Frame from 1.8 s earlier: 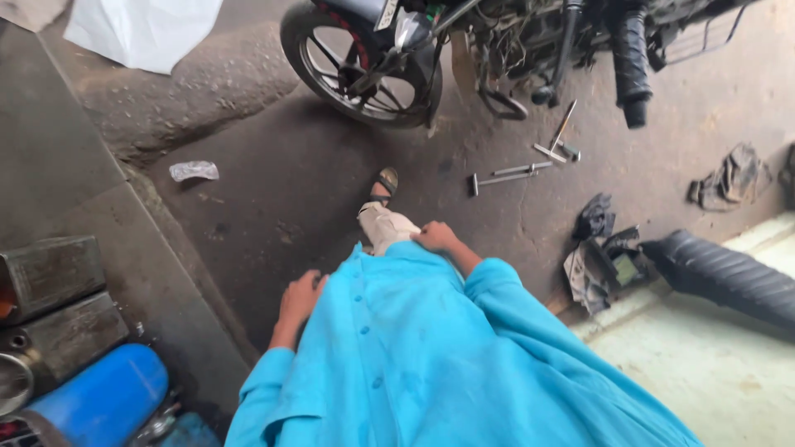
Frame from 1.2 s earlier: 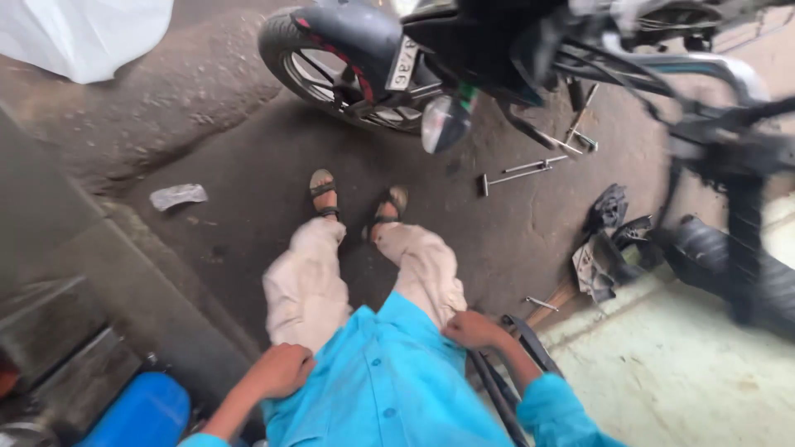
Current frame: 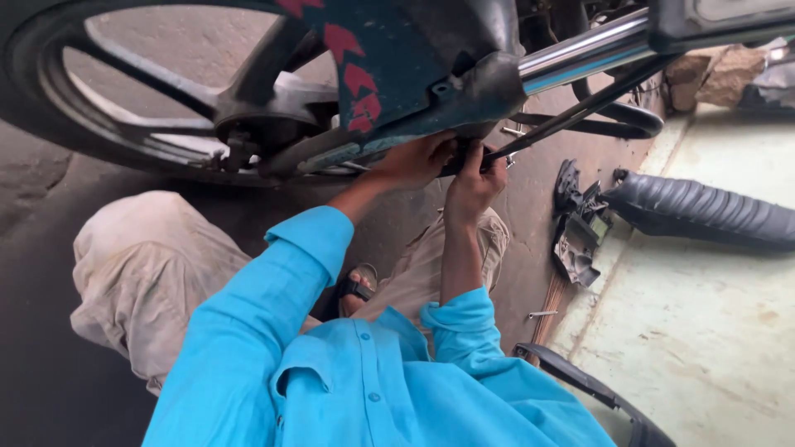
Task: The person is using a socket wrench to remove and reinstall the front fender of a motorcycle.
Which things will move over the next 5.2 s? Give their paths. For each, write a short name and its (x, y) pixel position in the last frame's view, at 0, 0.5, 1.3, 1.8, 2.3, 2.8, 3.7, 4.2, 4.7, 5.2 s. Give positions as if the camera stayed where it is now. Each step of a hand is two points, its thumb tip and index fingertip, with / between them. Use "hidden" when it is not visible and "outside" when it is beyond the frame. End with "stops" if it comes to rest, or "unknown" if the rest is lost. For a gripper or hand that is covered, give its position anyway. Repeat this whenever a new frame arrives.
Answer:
black front fender with red chevrons: (397, 56) (382, 66) (378, 55) (379, 51) (368, 52) (353, 22) outside outside outside outside
black control cables: (584, 109) (568, 118) (568, 118) (580, 114) (577, 121) (599, 103) stops
left hand: (450, 147)/(454, 135) (450, 151)/(450, 141) (464, 142)/(454, 146) (469, 140)/(463, 142) (479, 139)/(472, 141) (469, 184)/(455, 148) (335, 79)/(306, 71) (335, 67)/(315, 64) (348, 80)/(324, 84) (364, 86)/(340, 89)
right hand: (476, 143)/(468, 143) (465, 154)/(465, 150) (473, 156)/(477, 145) (478, 157)/(484, 145) (474, 167)/(479, 157) (475, 165)/(490, 126) (462, 167)/(471, 106) (456, 170)/(462, 109) stops

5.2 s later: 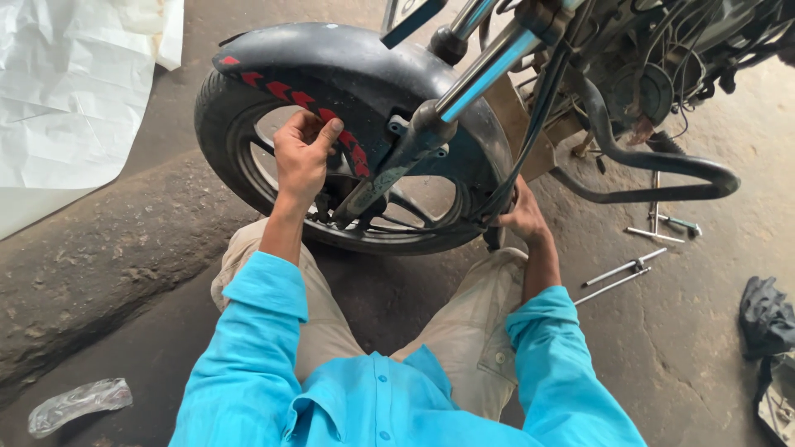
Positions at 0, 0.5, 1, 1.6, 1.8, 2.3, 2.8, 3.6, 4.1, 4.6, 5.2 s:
black front fender with red chevrons: (379, 84) (378, 86) (377, 89) (379, 82) (383, 87) (388, 87) (380, 157) (450, 225) (450, 236) stops
motorcycle front wheel: (342, 184) (342, 184) (342, 184) (342, 184) (342, 184) (353, 184) (350, 234) (364, 268) (352, 302) stops
left hand: (340, 121)/(335, 129) (339, 127)/(332, 131) (329, 126)/(324, 130) (333, 121)/(327, 125) (302, 113)/(293, 120) (195, 64)/(209, 91) (208, 221)/(206, 210) (351, 389)/(314, 375) (374, 263)/(352, 208) (438, 251)/(389, 177) (444, 250)/(397, 174)
right hand: (488, 222)/(495, 169) (483, 221)/(492, 167) (488, 216)/(501, 159) (482, 218)/(499, 156) (490, 217)/(514, 167) (521, 231)/(543, 220) (500, 213)/(497, 196) (544, 214)/(511, 184) (526, 245)/(486, 231) (517, 254)/(474, 231) (524, 256)/(474, 231)

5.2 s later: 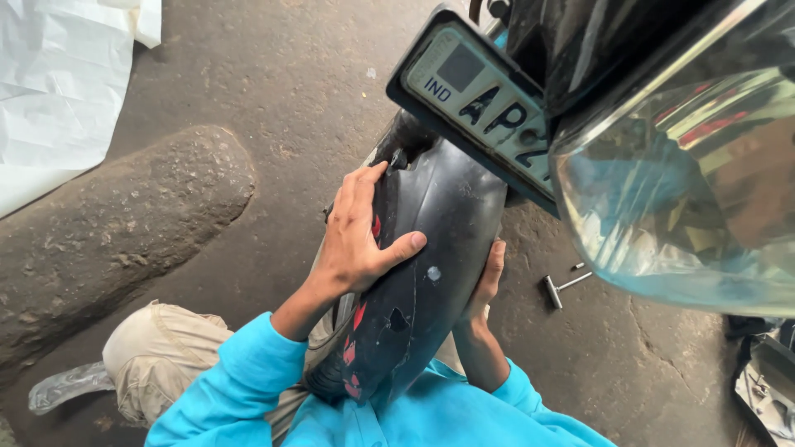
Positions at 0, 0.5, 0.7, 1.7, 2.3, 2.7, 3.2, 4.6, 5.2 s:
black front fender with red chevrons: (435, 230) (435, 233) (428, 235) (393, 239) (367, 233) (365, 230) (461, 233) (442, 196) (445, 194)
motorcycle front wheel: (333, 304) (333, 304) (338, 307) (422, 333) (433, 336) (405, 329) (359, 271) (300, 161) (300, 161)
left hand: (423, 241)/(377, 162) (422, 236)/(382, 157) (420, 231)/(386, 149) (355, 170)/(353, 146) (308, 148)/(304, 115) (312, 138)/(310, 139) (391, 189)/(398, 179) (402, 160)/(414, 149) (383, 164)/(438, 170)
right hand: (506, 245)/(458, 218) (502, 243)/(465, 216) (505, 246)/(477, 217) (480, 265)/(480, 223) (476, 262)/(474, 222) (467, 256)/(470, 218) (526, 255)/(496, 237) (406, 266)/(482, 233) (413, 269)/(497, 244)

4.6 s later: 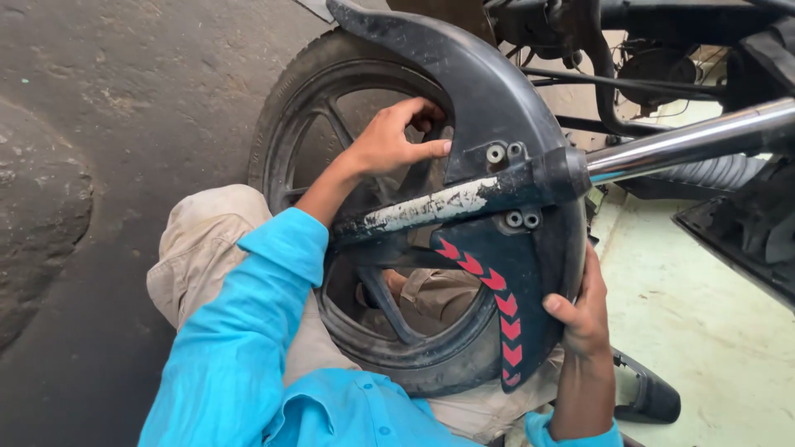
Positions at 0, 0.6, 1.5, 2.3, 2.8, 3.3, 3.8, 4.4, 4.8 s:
black front fender with red chevrons: (528, 199) (531, 196) (550, 176) (561, 172) (559, 174) (540, 179) (518, 185) (531, 189) (545, 169)
motorcycle front wheel: (379, 236) (379, 236) (379, 236) (379, 236) (417, 203) (419, 202) (412, 214) (424, 210) (409, 203)
left hand: (446, 147)/(436, 120) (445, 166)/(484, 152) (478, 145)/(505, 144) (488, 146)/(517, 140) (487, 144)/(511, 163) (471, 152)/(490, 166) (444, 149)/(465, 175) (464, 145)/(488, 158) (469, 138)/(459, 150)
right hand: (546, 300)/(566, 227) (549, 298)/(572, 232) (573, 294)/(582, 228) (592, 285)/(595, 216) (589, 290)/(599, 215) (572, 297)/(589, 219) (535, 302)/(565, 229) (557, 300)/(575, 224) (572, 291)/(591, 219)

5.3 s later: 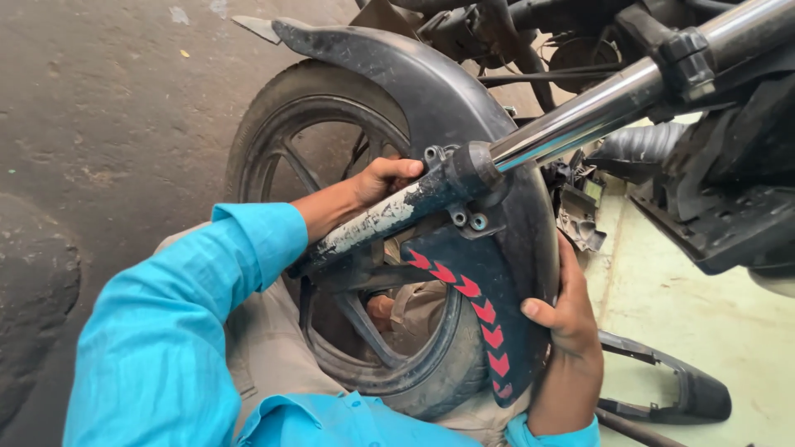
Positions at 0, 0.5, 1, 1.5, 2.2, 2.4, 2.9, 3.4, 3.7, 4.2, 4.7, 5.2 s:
black front fender with red chevrons: (491, 192) (490, 195) (467, 204) (458, 198) (427, 233) (416, 227) (424, 233) (480, 260) (456, 218) (402, 172) stops
motorcycle front wheel: (348, 248) (345, 253) (348, 253) (344, 249) (334, 262) (319, 256) (307, 281) (320, 307) (296, 258) (260, 232) stops
left hand: (417, 167)/(426, 186) (412, 174)/(436, 187) (403, 176)/(432, 193) (401, 175)/(405, 203) (384, 212)/(372, 184) (356, 202)/(354, 181) (324, 358)/(300, 325) (457, 440)/outside outside (311, 415)/(275, 373) (386, 398)/(363, 356) outside/(381, 396)
right hand: (526, 306)/(543, 226) (536, 310)/(551, 226) (515, 310)/(526, 229) (505, 308)/(518, 228) (540, 399)/(586, 374) (471, 354)/(485, 334) (441, 384)/(426, 347) (409, 436)/(397, 392) (328, 432)/(314, 359) (309, 429)/(285, 372) (535, 333)/(476, 315) outside

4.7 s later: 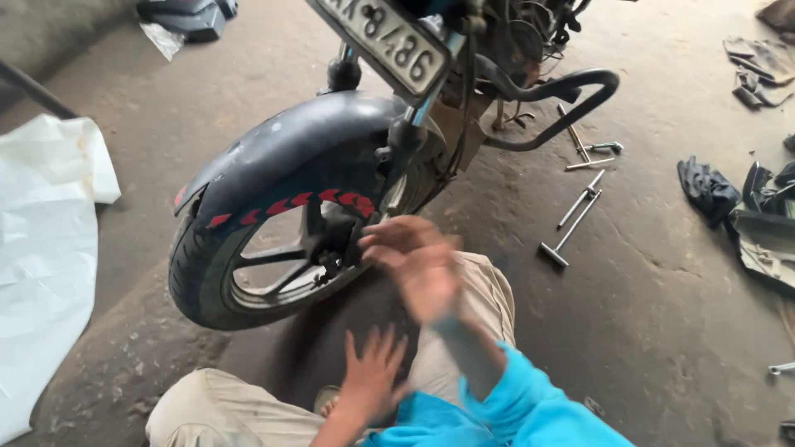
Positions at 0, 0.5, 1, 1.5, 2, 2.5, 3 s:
left hand: (410, 393)/(388, 348) (369, 398)/(359, 348) outside outside/(750, 432) outside/(755, 199) outside outside
right hand: (440, 243)/(384, 233) outside/(387, 391) unknown

